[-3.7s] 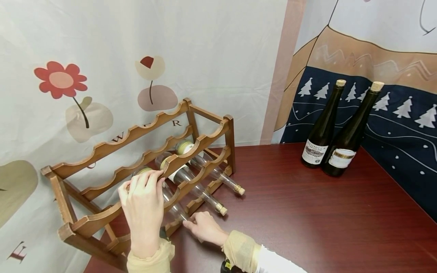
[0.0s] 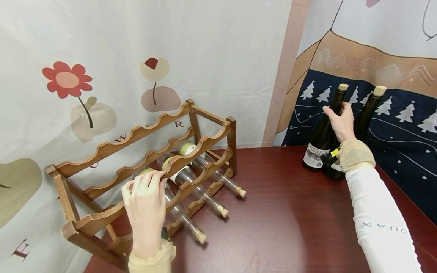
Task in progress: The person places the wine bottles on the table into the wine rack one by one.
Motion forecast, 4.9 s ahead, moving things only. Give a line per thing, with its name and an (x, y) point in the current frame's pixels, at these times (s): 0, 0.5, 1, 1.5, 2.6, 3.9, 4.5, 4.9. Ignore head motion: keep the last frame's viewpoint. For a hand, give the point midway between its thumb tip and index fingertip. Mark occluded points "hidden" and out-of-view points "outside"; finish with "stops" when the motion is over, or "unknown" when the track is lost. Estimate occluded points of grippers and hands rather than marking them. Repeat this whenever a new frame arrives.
dark green wine bottle with white picture label: (322, 136) (322, 138) (320, 141) (319, 145) (315, 157) (311, 173) (307, 176) (301, 181)
right hand: (325, 103) (324, 105) (322, 106) (323, 110) (325, 124) (335, 145) (331, 154) (328, 157)

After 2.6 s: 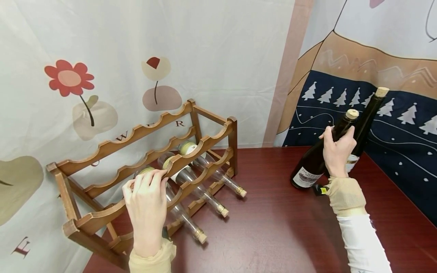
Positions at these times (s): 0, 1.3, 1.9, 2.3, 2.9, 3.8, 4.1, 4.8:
dark green wine bottle with white picture label: (317, 158) (313, 173) (309, 177) (302, 182) (294, 187) (289, 190) (289, 191) (281, 187)
left hand: (158, 175) (167, 171) (225, 176) (250, 189) (265, 198) (267, 198) (265, 198) (257, 197)
right hand: (327, 125) (337, 146) (333, 155) (330, 158) (328, 160) (326, 165) (326, 166) (313, 158)

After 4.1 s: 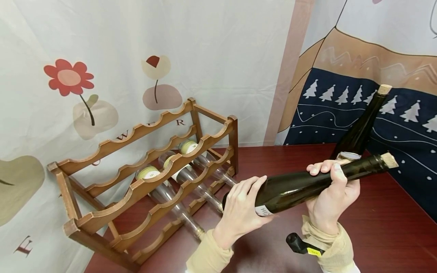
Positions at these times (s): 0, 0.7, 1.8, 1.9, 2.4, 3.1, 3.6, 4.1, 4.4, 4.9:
dark green wine bottle with white picture label: (290, 190) (282, 186) (264, 184) (264, 184) (261, 189) (260, 192) (257, 192) (256, 196) (252, 198) (238, 210)
left hand: (265, 197) (257, 196) (244, 190) (244, 191) (245, 192) (245, 195) (243, 196) (244, 201) (245, 203) (225, 189)
right hand: (328, 166) (314, 157) (297, 173) (292, 173) (289, 180) (291, 188) (288, 189) (286, 197) (283, 202) (272, 215)

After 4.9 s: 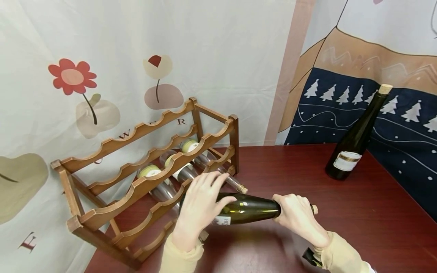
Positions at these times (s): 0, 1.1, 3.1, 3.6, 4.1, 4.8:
dark green wine bottle with white picture label: (239, 209) (206, 236) hidden hidden (154, 237) (148, 228)
left hand: (226, 188) (126, 189) stops
right hand: (273, 214) (253, 244) unknown

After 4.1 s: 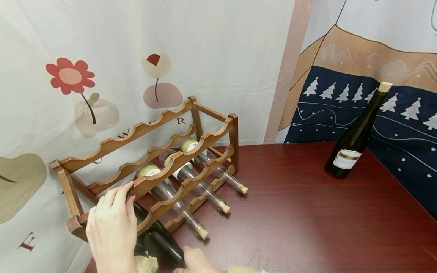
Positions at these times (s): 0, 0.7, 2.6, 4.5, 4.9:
dark green wine bottle with white picture label: (154, 237) (148, 228) (146, 222) stops
right hand: (172, 267) (156, 260) (155, 255) (158, 254) (158, 252)

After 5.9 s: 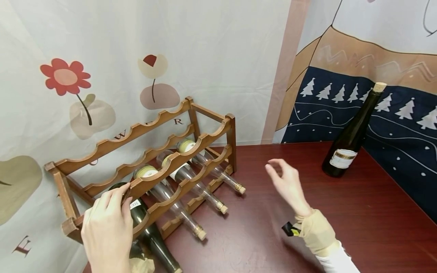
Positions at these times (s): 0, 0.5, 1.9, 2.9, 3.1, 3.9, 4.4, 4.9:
dark green wine bottle with white and gold label: (350, 140) (350, 140) (347, 140) (343, 146) (340, 146) (337, 154) (328, 165) (319, 172)
left hand: (121, 192) (121, 192) (121, 192) (121, 192) (121, 192) (128, 187) (179, 168) (219, 172)
right hand: (262, 165) (330, 133) (354, 107) (355, 113) (356, 114) (365, 126) (363, 141) (348, 151)

